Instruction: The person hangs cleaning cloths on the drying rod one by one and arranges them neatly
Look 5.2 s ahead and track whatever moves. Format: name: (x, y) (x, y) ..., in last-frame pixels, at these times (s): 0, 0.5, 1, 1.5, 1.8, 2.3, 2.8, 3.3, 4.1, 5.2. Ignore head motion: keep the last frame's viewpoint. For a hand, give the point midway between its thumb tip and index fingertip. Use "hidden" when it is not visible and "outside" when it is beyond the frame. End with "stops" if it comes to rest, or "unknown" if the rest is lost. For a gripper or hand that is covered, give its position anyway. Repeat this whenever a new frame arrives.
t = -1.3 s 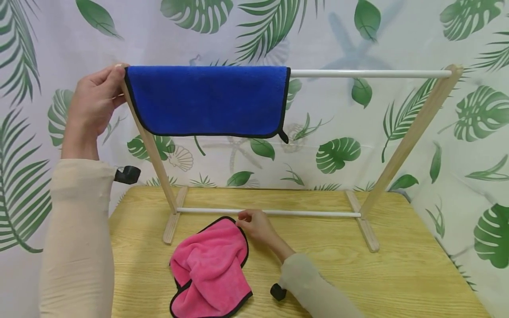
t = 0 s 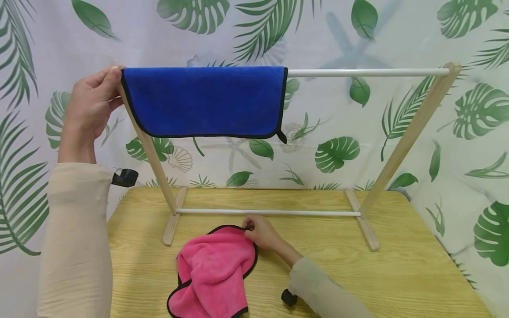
pink cleaning cloth with black trim: (215, 271) (230, 264) (251, 252) (298, 229) (318, 219) (351, 202) (383, 163) (395, 131) (381, 128) (382, 135)
left hand: (146, 78) (145, 79) (145, 79) (145, 79) (144, 79) (145, 79) (145, 78) (145, 79) (146, 79) (126, 68)
right hand: (254, 225) (264, 212) (278, 200) (309, 178) (329, 165) (358, 139) (398, 90) (410, 50) (404, 61) (402, 67)

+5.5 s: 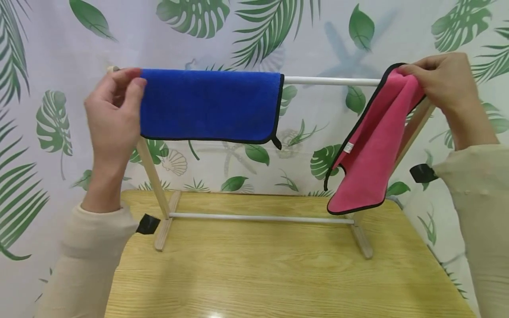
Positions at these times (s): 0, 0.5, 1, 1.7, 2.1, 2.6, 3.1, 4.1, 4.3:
pink cleaning cloth with black trim: (375, 141) (376, 144) (375, 142) (375, 143) (376, 144) (376, 143) (367, 151) (341, 125) (341, 119)
left hand: (160, 83) (263, 146) (298, 166) (326, 172) (336, 171) (336, 169) (314, 157) (305, 64) (306, 55)
right hand: (394, 78) (395, 79) (397, 78) (399, 77) (399, 78) (399, 78) (400, 78) (407, 78) (407, 78)

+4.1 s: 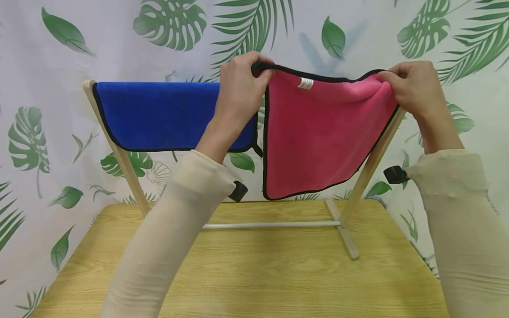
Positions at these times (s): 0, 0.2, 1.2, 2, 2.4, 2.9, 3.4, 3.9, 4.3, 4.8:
left hand: (280, 74) (281, 66) (266, 73) (280, 90) (282, 89) (280, 84) (276, 87) (279, 88) (277, 82) (278, 93)
right hand: (378, 84) (378, 84) (377, 85) (381, 81) (385, 78) (386, 96) (379, 92) (385, 91) (386, 94) (389, 90)

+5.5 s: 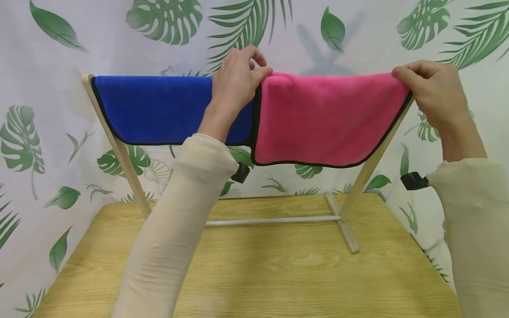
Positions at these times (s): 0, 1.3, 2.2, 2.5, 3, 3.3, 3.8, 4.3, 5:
pink cleaning cloth with black trim: (324, 117) (329, 116) (329, 114) (331, 112) stops
left hand: (274, 77) (272, 80) (274, 80) (272, 81) (273, 88) (273, 83) (274, 85) stops
right hand: (389, 83) (393, 78) (391, 86) (390, 84) (392, 87) (392, 84) (395, 84) (398, 89) (401, 90)

